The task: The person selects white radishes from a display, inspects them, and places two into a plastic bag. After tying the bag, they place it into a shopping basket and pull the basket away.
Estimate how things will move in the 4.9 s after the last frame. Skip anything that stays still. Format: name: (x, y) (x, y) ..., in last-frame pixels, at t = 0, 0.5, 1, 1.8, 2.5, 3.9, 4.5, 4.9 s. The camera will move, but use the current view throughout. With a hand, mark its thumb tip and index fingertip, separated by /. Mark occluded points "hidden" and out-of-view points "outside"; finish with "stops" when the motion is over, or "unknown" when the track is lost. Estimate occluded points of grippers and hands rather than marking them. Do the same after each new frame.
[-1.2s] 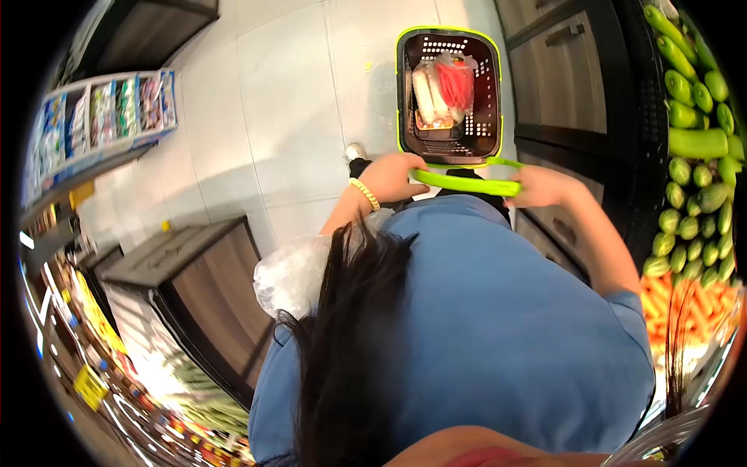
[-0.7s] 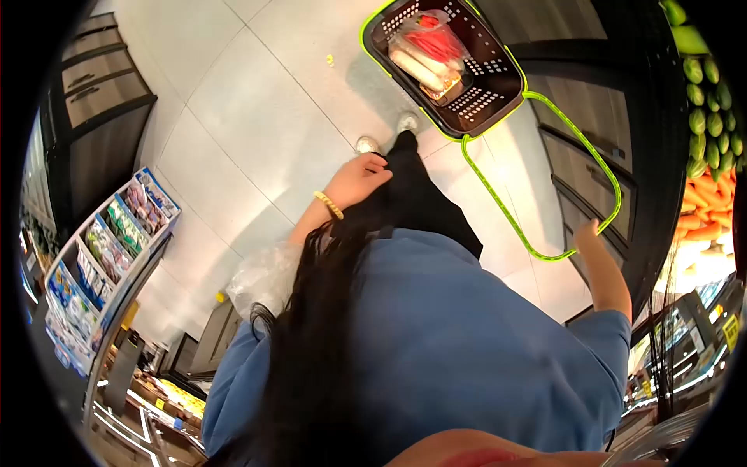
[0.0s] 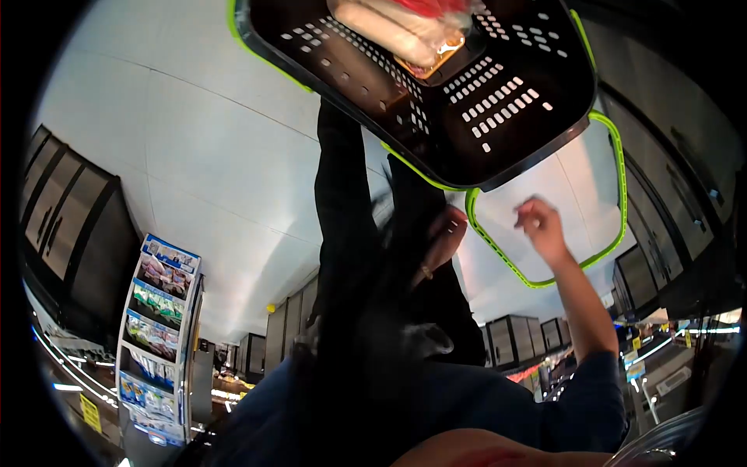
black shopping basket with green handle: (432, 76) (432, 76) (432, 76) (432, 76) (432, 76) (422, 80) (341, 36) (324, 3)
yellow tray of packaged meat: (434, 56) (436, 59) (452, 65) (457, 67) (381, 55) stops
bag of white radishes: (391, 30) (391, 30) (391, 30) (391, 30) (407, 29) (310, 20) stops
empty clear plastic bag: (423, 341) (383, 307) (367, 314) (330, 313) (324, 309) (345, 323) (376, 349) (307, 368)
left hand: (461, 225)/(458, 221) (447, 197)/(440, 201) (446, 188)/(447, 194) (409, 179)/(416, 181) (392, 178)/(400, 180) (418, 208)/(422, 204) (428, 282)/(410, 254) (435, 350)/(420, 310)
right hand: (520, 215)/(518, 213) (451, 56)/(450, 64) (460, 67)/(463, 74) (478, 68)/(493, 58) (327, 40)/(314, 25) (567, 127)/(546, 121) (444, 227)/(457, 202) (545, 369)/(539, 361)

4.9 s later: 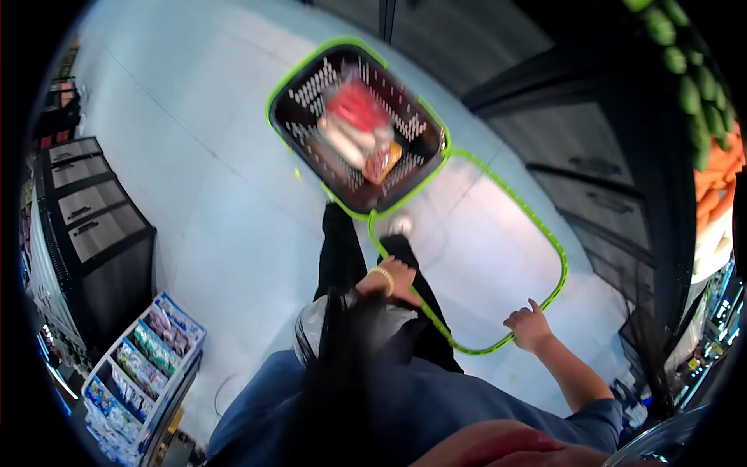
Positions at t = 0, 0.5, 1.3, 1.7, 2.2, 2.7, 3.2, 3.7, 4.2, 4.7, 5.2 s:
black shopping basket with green handle: (358, 126) (361, 135) (290, 103) (244, 40) outside (239, 4) (206, 2) outside outside outside outside
yellow tray of packaged meat: (382, 161) (382, 161) (367, 155) (322, 104) (294, 72) (305, 71) (290, 57) (259, 32) (234, 14) (236, 18) (208, 12)
bag of white radishes: (347, 139) (347, 139) (317, 124) (288, 80) (268, 49) (272, 51) (257, 45) (216, 17) (207, 10) (211, 12) (191, 8)
bag of red carrots: (358, 105) (358, 105) (317, 93) (281, 47) (269, 1) (263, 9) (239, 10) outside outside outside outside
empty clear plastic bag: (321, 325) (317, 357) (188, 292) (172, 310) (142, 246) (132, 215) (134, 205) (115, 82) (106, 27) hidden hidden
left hand: (415, 304)/(403, 281) (491, 337)/(489, 321) (282, 193)/(279, 179) (224, 110)/(232, 135) (252, 12)/outside (221, 54)/(229, 63) (205, 34)/(212, 41) outside unknown
right hand: (517, 331)/(509, 326) (541, 286)/(548, 285) (309, 146)/(281, 82) (336, 29)/(332, 28) (281, 4)/outside outside outside outside unknown

